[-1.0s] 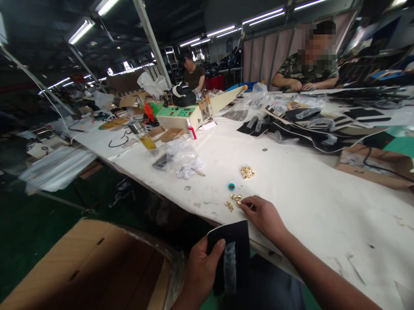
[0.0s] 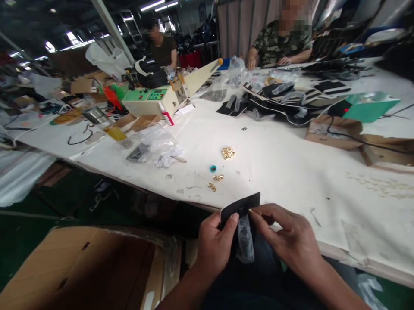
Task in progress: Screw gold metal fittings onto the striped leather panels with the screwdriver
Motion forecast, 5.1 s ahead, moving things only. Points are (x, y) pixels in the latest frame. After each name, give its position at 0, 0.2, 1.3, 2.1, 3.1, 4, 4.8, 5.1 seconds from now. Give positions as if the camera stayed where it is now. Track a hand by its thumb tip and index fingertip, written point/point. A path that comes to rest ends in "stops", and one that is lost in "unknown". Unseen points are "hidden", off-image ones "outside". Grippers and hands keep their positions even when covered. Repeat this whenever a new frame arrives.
black and beige striped leather panel with handle: (241, 232) (257, 234) (316, 248) (320, 240) (334, 277) (323, 267) (304, 251) (306, 249)
gold metal fitting: (250, 210) (263, 212) (324, 231) (320, 228) hidden hidden hidden hidden
left hand: (238, 214)/(241, 213) (255, 217)/(257, 223) (315, 239)/(317, 234) (325, 249)/(329, 234) (334, 226)/(305, 195) (304, 213)/(298, 194) (303, 216)/(308, 208) (304, 217)/(307, 209)
right hand: (257, 215)/(254, 220) (268, 219)/(265, 218) (330, 240)/(331, 239) (326, 238)/(323, 236) (339, 227)/(317, 222) (316, 213)/(317, 219) (316, 205)/(318, 210) (352, 178)/(349, 174)

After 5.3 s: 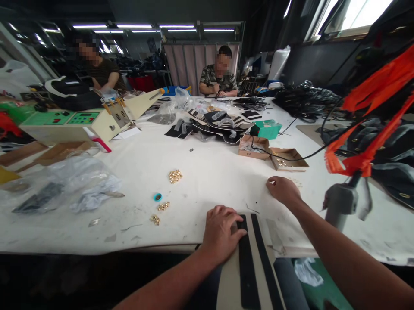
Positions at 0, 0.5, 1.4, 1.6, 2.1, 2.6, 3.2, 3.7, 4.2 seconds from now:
black and beige striped leather panel with handle: (248, 267) (255, 272) (260, 277) (260, 277) (259, 277) (256, 275) (257, 275) (258, 280) (258, 280)
gray electric screwdriver: (339, 207) (339, 207) (339, 207) (339, 207) (339, 207) (338, 210) (274, 191) (270, 195) (268, 195)
right hand: (269, 183)/(268, 182) (267, 189)/(269, 193) (246, 225)/(247, 231) (246, 225)/(247, 231) (247, 219)/(247, 223) (325, 220)/(326, 214) (254, 195)/(258, 204) (248, 201)/(255, 210) (246, 202)/(255, 211)

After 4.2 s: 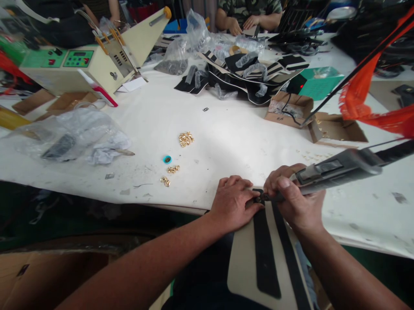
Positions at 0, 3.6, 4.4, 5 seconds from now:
black and beige striped leather panel with handle: (267, 251) (146, 254) (152, 270) (209, 259)
gold metal fitting: hidden hidden (177, 211) (216, 229)
left hand: (264, 207)/(261, 197) (114, 275)/(140, 245) (145, 254)/(163, 243) (206, 245)/(212, 239)

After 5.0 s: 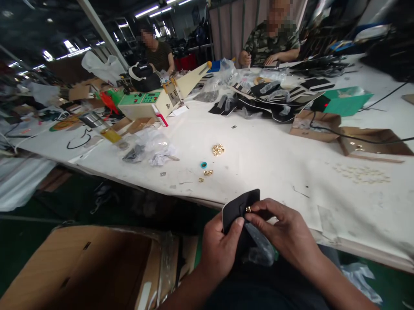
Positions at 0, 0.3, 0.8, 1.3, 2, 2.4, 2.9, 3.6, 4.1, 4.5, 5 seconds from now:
black and beige striped leather panel with handle: (243, 231) (253, 230) (261, 227) (260, 220) (292, 240) (314, 264) (306, 252) (300, 248) (301, 248) (303, 250) (304, 251)
gold metal fitting: (248, 209) (260, 212) (266, 208) (265, 205) hidden hidden hidden hidden hidden hidden hidden
small gold screw: hidden hidden hidden hidden hidden (314, 295) (306, 282) (301, 274) (299, 273) (300, 275) (302, 275)
left hand: (241, 218)/(245, 219) (253, 219)/(253, 219) (260, 219)/(261, 221) (262, 227)/(268, 214) (295, 268)/(286, 209) (302, 216)/(282, 189) (302, 215)/(288, 189) (291, 205)/(287, 189) (291, 204)/(287, 187) (292, 207)/(289, 190) (292, 206)/(294, 190)
right hand: (248, 214)/(251, 215) (261, 215)/(262, 218) (270, 214)/(268, 216) (269, 214)/(267, 213) (296, 229)/(286, 215) (320, 223)/(303, 213) (314, 218)/(301, 216) (298, 205)/(297, 209) (300, 204)/(299, 209) (302, 206)/(304, 212) (302, 207)/(308, 213)

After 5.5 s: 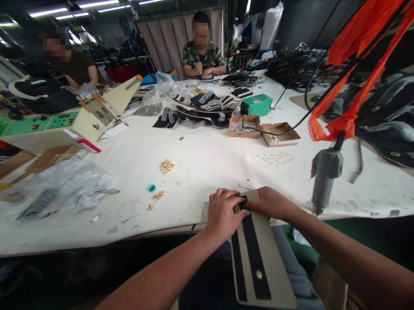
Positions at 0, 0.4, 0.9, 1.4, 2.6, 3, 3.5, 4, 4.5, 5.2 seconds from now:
black and beige striped leather panel with handle: (257, 248) (254, 243) (251, 237) (255, 248) stops
gray electric screwdriver: (325, 178) (325, 178) (325, 178) (325, 178) (325, 178) (325, 178) (325, 178) (327, 177) (273, 172) (265, 176)
right hand: (248, 205)/(254, 209) (262, 187)/(263, 186) (277, 166)/(275, 166) (272, 175)/(275, 176) (245, 203)/(248, 209) (246, 203)/(249, 208) (282, 191)/(286, 187) (300, 176)/(306, 186) (244, 182)/(255, 194) (239, 187)/(246, 196)

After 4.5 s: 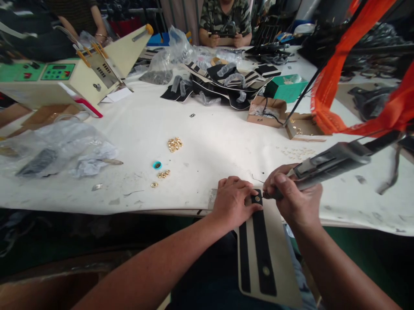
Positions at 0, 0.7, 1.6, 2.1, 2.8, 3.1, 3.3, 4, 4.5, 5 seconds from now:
black and beige striped leather panel with handle: (265, 244) (265, 245) (263, 244) (265, 241) (268, 245) (263, 256) (245, 246) (251, 245) (250, 237) (257, 250)
gold metal fitting: hidden hidden hidden hidden hidden hidden (253, 210) (253, 200) (254, 196) (260, 201)
gray electric screwdriver: (317, 170) (303, 172) (294, 177) (350, 169) (372, 183) stops
left hand: (264, 207)/(257, 196) (262, 207)/(257, 196) (259, 203)/(257, 196) (260, 207)/(257, 196) (254, 202)/(249, 200) (260, 215)/(249, 188) (251, 216)/(245, 203) (247, 207)/(255, 195) (246, 199)/(254, 192) (252, 198)/(256, 197)
right hand: (274, 175)/(282, 191) (263, 180)/(268, 191) (258, 184)/(263, 191) (314, 169)/(303, 174) (302, 233)/(293, 229) (261, 251)/(252, 227) (231, 280)/(218, 246) (254, 208)/(255, 207) (256, 203)/(257, 199) (261, 208)/(259, 200)

